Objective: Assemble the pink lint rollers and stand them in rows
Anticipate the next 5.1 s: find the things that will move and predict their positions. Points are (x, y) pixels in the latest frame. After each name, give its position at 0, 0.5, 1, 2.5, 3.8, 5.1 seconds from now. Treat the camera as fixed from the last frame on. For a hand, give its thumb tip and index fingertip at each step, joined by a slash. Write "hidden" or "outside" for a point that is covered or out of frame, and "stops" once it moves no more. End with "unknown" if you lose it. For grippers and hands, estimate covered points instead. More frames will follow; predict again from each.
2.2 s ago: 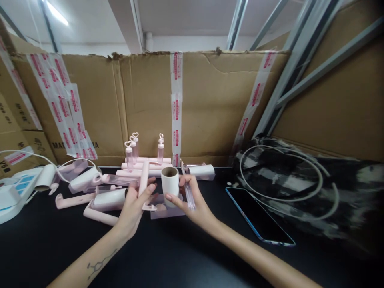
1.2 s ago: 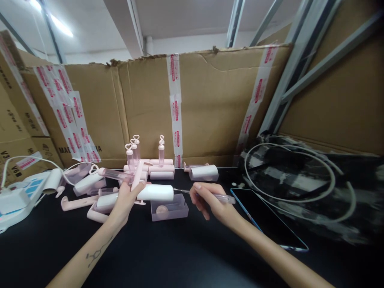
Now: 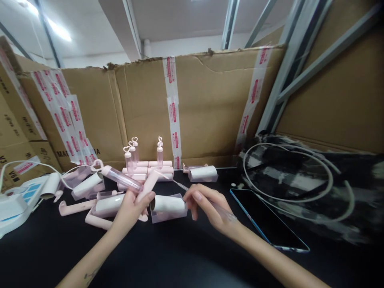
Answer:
clear-handled screwdriver: (207, 202) (197, 215) (215, 208) hidden (206, 192) (185, 205)
pink roller frame: (148, 186) (186, 251) (188, 243) (175, 184) (200, 215) (217, 208)
clear handle with heart loop: (120, 178) (184, 219) (202, 208) (178, 150) hidden (218, 196)
white lint roll: (169, 205) (169, 205) (169, 205) (169, 205) (188, 187) (199, 179)
translucent purple roller cover: (169, 214) (169, 214) (169, 214) (169, 214) (189, 195) (197, 186)
pink roller frame with heart handle: (160, 167) (160, 167) (160, 167) (160, 167) (160, 167) (170, 212)
white lint roll: (164, 176) (164, 176) (164, 176) (164, 176) (164, 176) (171, 233)
translucent purple roller cover: (164, 178) (164, 178) (164, 178) (164, 178) (164, 178) (171, 237)
left hand: (154, 191)/(147, 182) (192, 264)/(186, 250) (202, 254)/(200, 248) (188, 184)/(182, 191) (190, 214)/(195, 201) (177, 221)/(173, 199)
right hand: (195, 190)/(186, 199) (175, 228)/(174, 210) (196, 201)/(197, 203) (168, 134)/(166, 133) (197, 200)/(188, 188) (167, 207)/(172, 201)

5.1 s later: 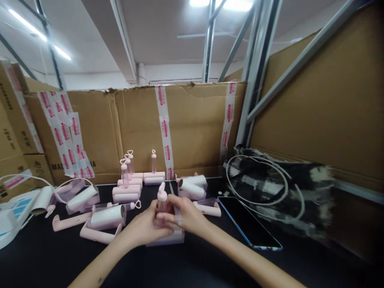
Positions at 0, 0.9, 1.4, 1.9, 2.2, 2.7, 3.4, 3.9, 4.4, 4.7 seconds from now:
clear-handled screwdriver: (176, 210) (195, 194) (195, 208) (179, 221) (180, 225) (194, 204) (182, 193) (190, 194) (183, 201) (193, 202)
pink roller frame with heart handle: (163, 218) (141, 198) (140, 197) (143, 200) (144, 200) (137, 195) (140, 196) (117, 192) (137, 197) (133, 198)
white lint roll: (165, 237) (149, 209) (150, 209) (151, 213) (153, 211) (146, 205) (153, 208) (165, 203) (154, 205) (146, 206)
translucent purple roller cover: (165, 240) (163, 227) (163, 227) (163, 227) (163, 227) (209, 239) (151, 232) stops
left hand: (169, 226)/(166, 205) (146, 194)/(145, 195) (147, 195)/(147, 197) (150, 200)/(148, 199) (151, 199)/(150, 195) (145, 190)/(145, 193) (153, 199)/(150, 191) (134, 187)/(132, 185) (149, 206)/(145, 192) (142, 205)/(136, 195)
right hand: (161, 212)/(165, 207) (194, 184)/(180, 185) (183, 200)/(178, 209) (169, 212)/(170, 222) (167, 212)/(171, 219) (191, 219)/(184, 212) (165, 198)/(175, 193) (174, 187)/(185, 190) (171, 201)/(177, 197) (182, 194)/(179, 204)

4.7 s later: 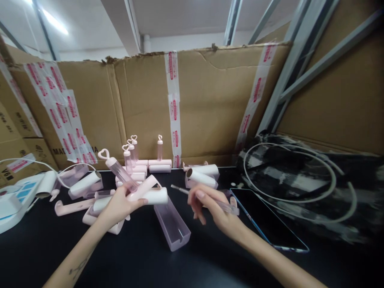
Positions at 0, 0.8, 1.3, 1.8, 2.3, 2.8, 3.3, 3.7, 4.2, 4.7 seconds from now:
clear-handled screwdriver: (209, 200) (196, 212) (199, 215) (193, 221) (196, 232) (191, 237) (191, 242) (193, 245) (205, 209) (176, 172)
pink roller frame with heart handle: (137, 189) (141, 194) (138, 194) (139, 196) (112, 193) (108, 205) (108, 207) (107, 208) (95, 201) (130, 193)
white lint roll: (151, 197) (155, 206) (154, 209) (150, 211) (141, 207) (136, 218) (135, 221) (135, 221) (129, 205) (152, 190)
left hand: (147, 198)/(139, 186) (145, 205)/(142, 191) (144, 207)/(142, 193) (142, 209)/(142, 192) (133, 203)/(132, 198) (132, 210)/(133, 206) (130, 214)/(131, 209) (129, 213)/(128, 209) (124, 198)/(121, 195) (153, 194)/(154, 179)
right hand: (195, 190)/(191, 201) (182, 203)/(188, 222) (187, 204)/(191, 225) (179, 210)/(185, 231) (181, 220)/(185, 241) (180, 226)/(183, 248) (181, 234)/(182, 255) (180, 237)/(183, 257) (196, 201)/(186, 208) (160, 173)/(170, 170)

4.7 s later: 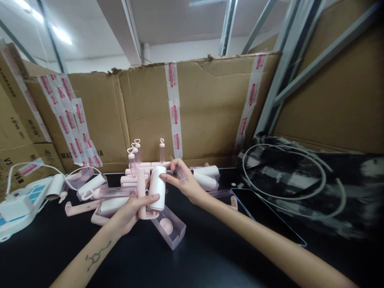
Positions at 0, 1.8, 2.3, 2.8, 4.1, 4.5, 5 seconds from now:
clear-handled screwdriver: (179, 172) (179, 211) (199, 189) (173, 204) (171, 136) (163, 131) (163, 138)
pink roller frame with heart handle: (137, 192) hidden (157, 202) (183, 217) (165, 165) (160, 161) (165, 166)
white lint roll: (157, 189) (162, 213) (179, 180) stops
translucent purple roller cover: (169, 226) (161, 223) (180, 190) stops
right hand: (164, 173)/(173, 170) (171, 228)/(173, 215) (178, 199)/(181, 187) (160, 215)/(175, 218) (153, 147)/(161, 147) (149, 144)/(157, 141) (149, 148)/(160, 146)

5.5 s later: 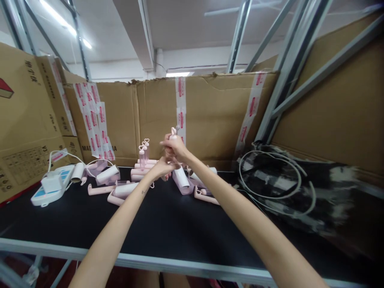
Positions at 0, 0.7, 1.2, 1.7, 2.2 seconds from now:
clear-handled screwdriver: (173, 136) (169, 134) (163, 131) (162, 120) (167, 200)
pink roller frame with heart handle: (171, 160) (171, 159) (166, 161) (165, 157) (183, 179)
left hand: (177, 161)/(175, 163) (177, 164)/(176, 165) (174, 165)/(172, 164) (174, 153)/(173, 154) unknown
right hand: (161, 142)/(170, 143) (156, 139)/(166, 140) (149, 141)/(157, 142) (149, 126)/(152, 131) (161, 198)/(164, 193)

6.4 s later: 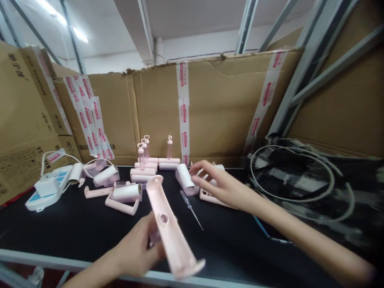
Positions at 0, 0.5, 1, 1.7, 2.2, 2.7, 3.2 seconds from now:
clear-handled screwdriver: (190, 207) (197, 196) (215, 214) (209, 210) (211, 212) (206, 214) (203, 215)
pink roller frame with heart handle: (166, 222) (162, 204) (171, 227) (170, 214) (171, 218) (169, 222) (170, 222)
left hand: (173, 244)/(176, 231) (172, 205)/(168, 205) (176, 239)/(168, 229) (171, 220)/(172, 220) (173, 225)/(172, 224) (169, 229)/(168, 223) (174, 232)/(169, 225)
right hand: (194, 178)/(190, 175) (195, 197)/(195, 196) (200, 207)/(197, 211) (199, 200)/(199, 206) (199, 203)/(202, 209) (197, 205)/(199, 212) (195, 205)/(196, 213)

